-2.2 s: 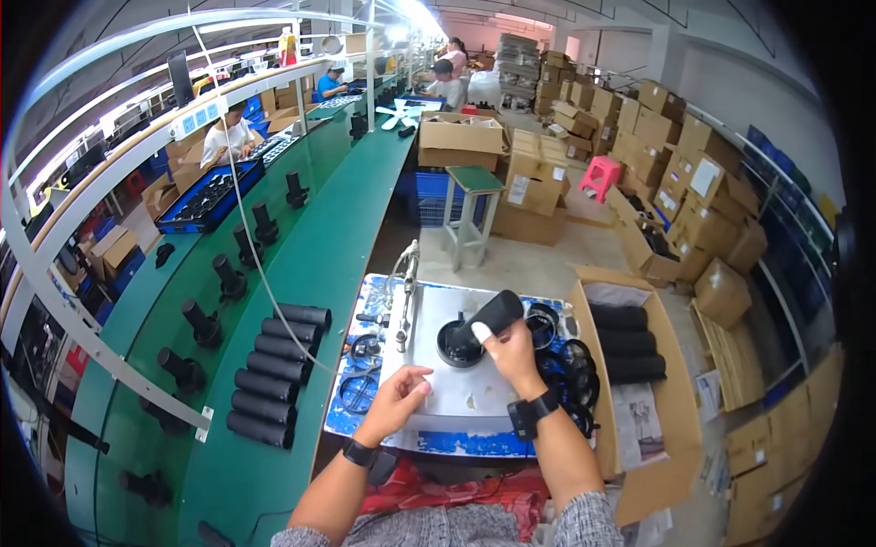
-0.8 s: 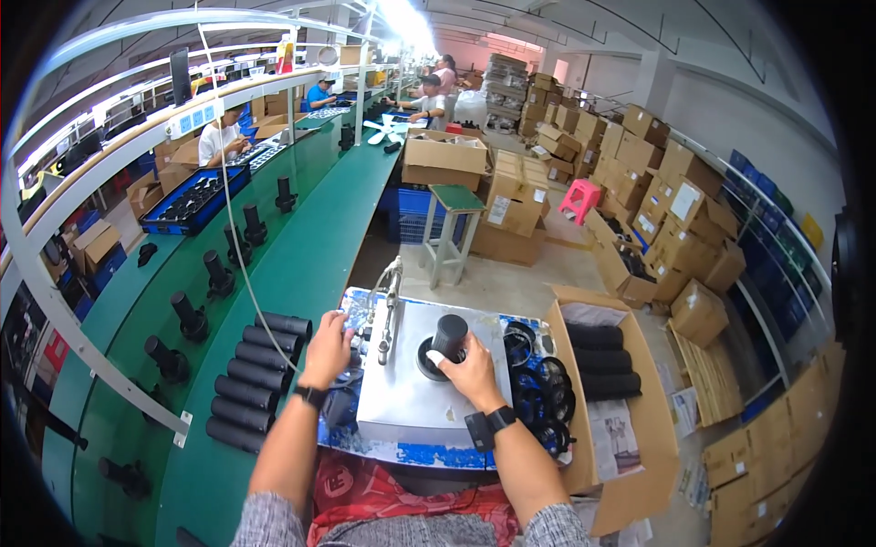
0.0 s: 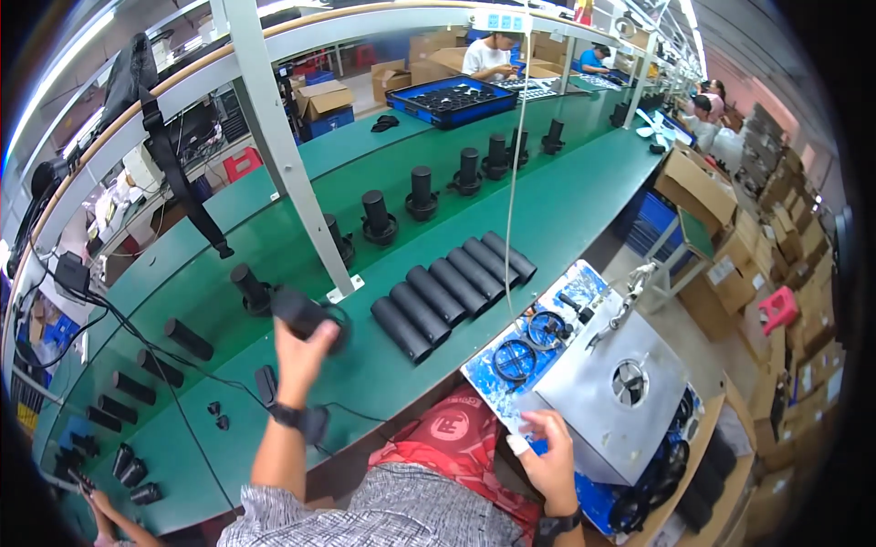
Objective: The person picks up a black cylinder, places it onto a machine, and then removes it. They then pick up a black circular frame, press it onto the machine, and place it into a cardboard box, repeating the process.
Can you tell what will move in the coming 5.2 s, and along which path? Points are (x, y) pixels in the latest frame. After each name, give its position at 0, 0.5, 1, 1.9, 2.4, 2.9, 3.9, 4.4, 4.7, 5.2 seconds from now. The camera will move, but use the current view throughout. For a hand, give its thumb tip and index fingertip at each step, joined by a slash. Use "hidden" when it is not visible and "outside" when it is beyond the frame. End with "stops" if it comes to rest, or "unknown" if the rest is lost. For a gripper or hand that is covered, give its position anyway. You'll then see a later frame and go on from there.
black cylinder: (300, 313) (296, 256) (309, 268) stops
black circular frame: (326, 330) hidden hidden (316, 289) stops
black circular frame: hidden hidden hidden (620, 456) (583, 445) (596, 430) (628, 378) (626, 378) (632, 382) (629, 375)
left hand: (337, 328)/(307, 303) (295, 254)/(274, 241) (312, 291)/(289, 276) (592, 466)/(614, 432) (570, 447)/(574, 423) (575, 428)/(580, 401) (608, 368)/(609, 354) (553, 290)/(565, 287) (595, 353)/(599, 344) (610, 401)/(617, 389)
right hand: (507, 442)/(528, 416) (545, 491)/(554, 482) (670, 444)/(677, 442) (628, 456)/(632, 441) (579, 458)/(605, 439) (584, 437)/(617, 429) (621, 392)/(644, 369) (610, 393)/(644, 372) (622, 390)/(647, 373) (631, 377)/(639, 366)

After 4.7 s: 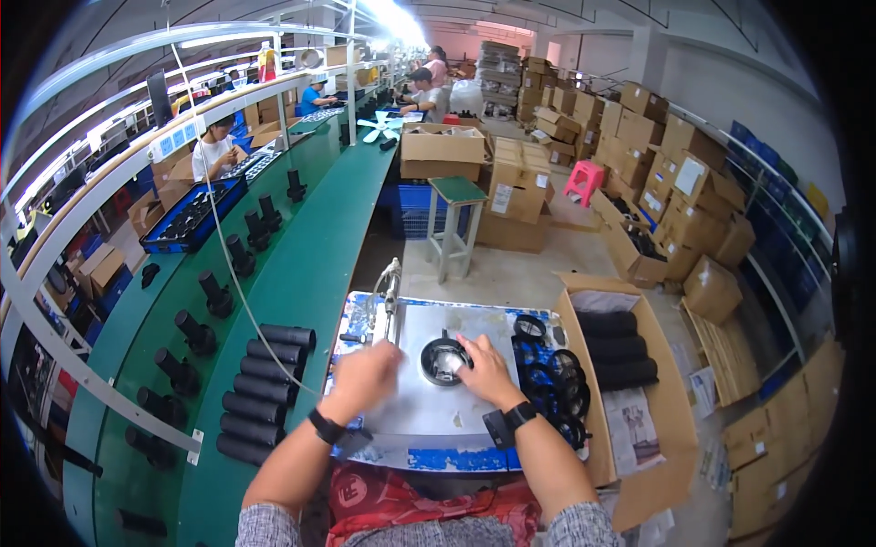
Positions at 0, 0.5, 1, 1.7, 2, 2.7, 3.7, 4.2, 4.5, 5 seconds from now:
black cylinder: hidden hidden (130, 521) (130, 521) (133, 511) (471, 332) (446, 340) (448, 339) (446, 341) (452, 336)
left hand: (392, 365)/(389, 356) (441, 388)/(439, 374) (442, 389)/(443, 375) (131, 496)/(115, 482) (138, 502)/(124, 484) (399, 393)/(390, 370) (406, 401)/(408, 394) (358, 351)/(360, 343) (352, 340)/(346, 339) (345, 400)/(344, 385)
right hand: (446, 371)/(458, 341) (448, 354)/(450, 340) (447, 350)/(450, 339) (483, 397)/(486, 388) (484, 402)/(485, 393) (437, 357)/(457, 326) (435, 362)/(457, 330) (437, 360)/(457, 334) (438, 361)/(454, 334) (445, 348)/(465, 324)

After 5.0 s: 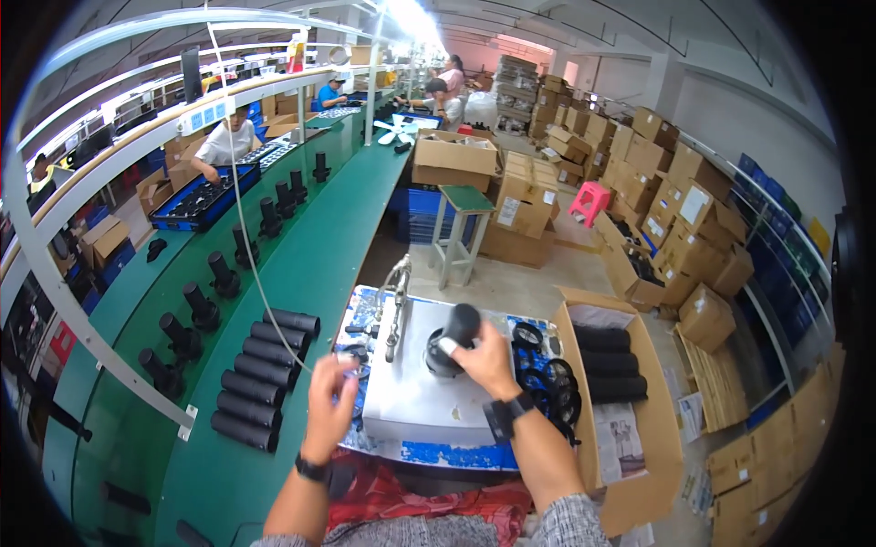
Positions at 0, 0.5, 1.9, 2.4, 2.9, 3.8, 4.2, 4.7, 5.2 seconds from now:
black circular frame: (443, 354) hidden hidden hidden hidden hidden (176, 383) stops
black cylinder: (460, 330) (276, 452) hidden hidden hidden hidden (159, 369) stops
black circular frame: hidden hidden (527, 335) (471, 421) (431, 427) (444, 349) stops
left hand: (353, 381)/(354, 366) (310, 469)/(273, 438) (166, 451)/(138, 444) (411, 413)/(418, 405) (430, 433)/(426, 414) (440, 353)/(429, 340) (438, 354)/(425, 341) (436, 354)/(424, 339) (441, 359)/(434, 337)
right hand: (453, 339)/(473, 319) (344, 478)/(338, 437) (536, 342)/(541, 341) (520, 381)/(509, 376) (445, 432)/(457, 409) (453, 356)/(468, 339) (458, 360)/(458, 331) (461, 362)/(457, 332) (455, 357)/(463, 330)

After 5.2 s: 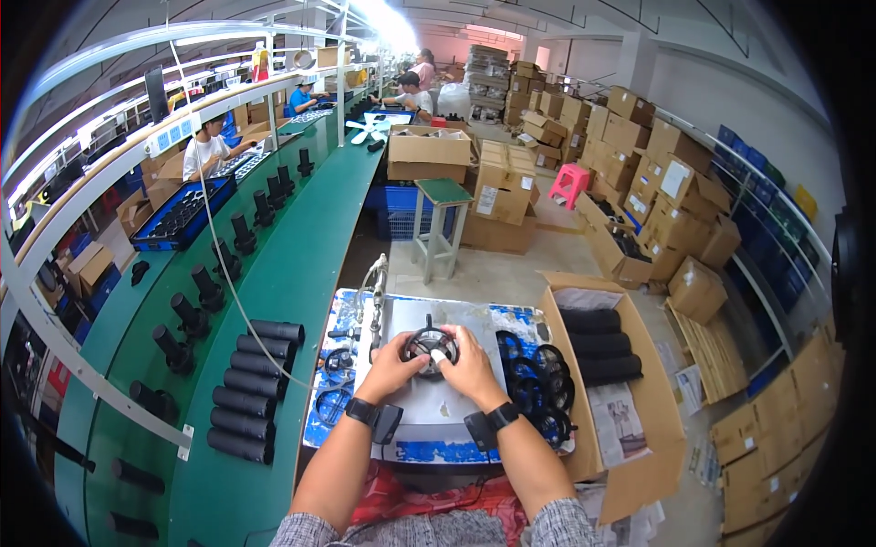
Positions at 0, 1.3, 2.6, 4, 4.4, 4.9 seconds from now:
black cylinder: (138, 477) (138, 477) (138, 477) (138, 477) (143, 442) (245, 442)
left hand: (427, 359)/(418, 337) (423, 352)/(413, 333) (375, 357)/(370, 347) (256, 442)/(252, 433) (141, 432)/(124, 414) (304, 466)/(270, 429)
right hand: (441, 356)/(446, 328) (438, 358)/(444, 331) (441, 361)/(446, 327) (470, 355)/(475, 341) (471, 392)/(472, 383) (361, 467)/(356, 432)

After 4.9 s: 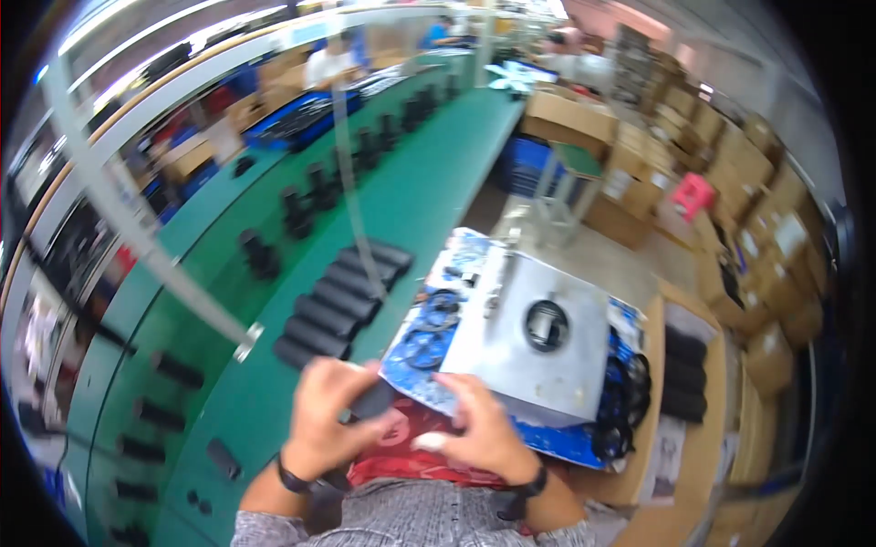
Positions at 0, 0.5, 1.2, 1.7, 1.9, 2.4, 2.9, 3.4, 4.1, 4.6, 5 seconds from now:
black circular frame: (546, 325) (546, 325) (546, 325) (546, 325) (546, 325) (475, 357) (270, 267) (286, 264) stops
black cylinder: (364, 399) (607, 316) (568, 308) (567, 313) (567, 309) (516, 378) (256, 248) (276, 246) stops
black circular frame: hidden hidden hidden hidden hidden hidden hidden hidden (653, 374) (555, 414) (524, 406)
left hand: (388, 410)/(369, 363) (502, 341)/(503, 314) (499, 342)/(504, 326) (464, 271)/(459, 266) (459, 282)/(455, 277) (437, 414)/(420, 372) (265, 254)/(251, 234) (263, 259)/(247, 239) (423, 394)/(425, 368) (545, 416)/(551, 388) (520, 412)/(523, 385)
right hand: (444, 425)/(454, 386) (575, 320)/(591, 302) (546, 327)/(569, 303) (547, 327)/(572, 309) (547, 327)/(571, 311) (500, 391)/(533, 333) (476, 440)/(487, 413) (628, 446)/(633, 440) (639, 391)/(639, 384) (587, 403)/(597, 379) (536, 414)/(555, 386)

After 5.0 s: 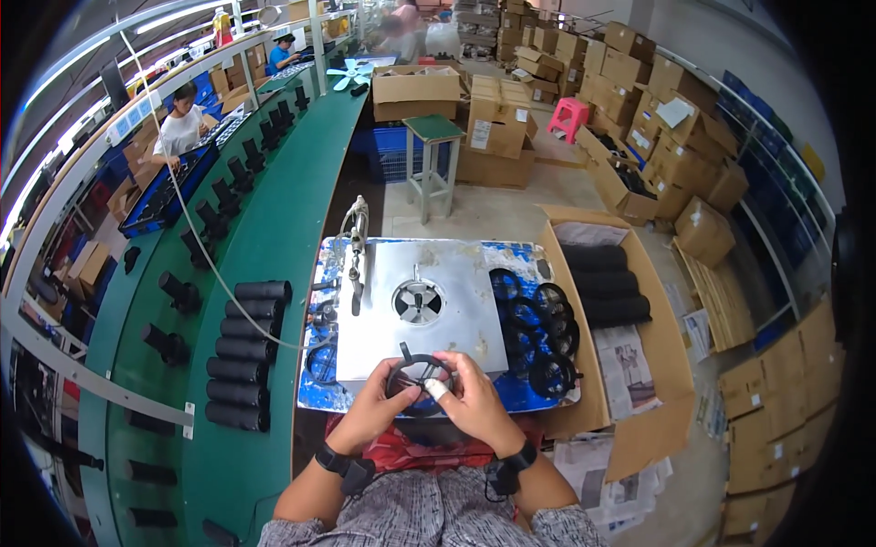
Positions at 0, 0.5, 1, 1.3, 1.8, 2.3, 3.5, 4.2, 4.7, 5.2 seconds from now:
black circular frame: (419, 384) (406, 340) (412, 299) (415, 301) (414, 298) (416, 297) (407, 302) stops
black cylinder: hidden (134, 400) (134, 400) (134, 400) (134, 400) (134, 400) (134, 400) (162, 345) (401, 266) (405, 276)
left hand: (419, 391)/(414, 364) (411, 342)/(395, 322) (414, 294)/(401, 279) (410, 302)/(403, 286) (318, 293)/(316, 280) (353, 294)/(346, 285) (354, 355)/(358, 330) (162, 338)/(151, 321) (354, 332)/(341, 299) (375, 343)/(374, 325)
right hand: (435, 387)/(440, 354) (421, 344)/(435, 318) (431, 299)/(443, 278) (422, 313)/(436, 275) (420, 322)/(439, 276) (431, 310)/(443, 277) (457, 296)/(461, 275) (457, 340)/(459, 332) (401, 304)/(419, 271) (420, 298)/(436, 269)

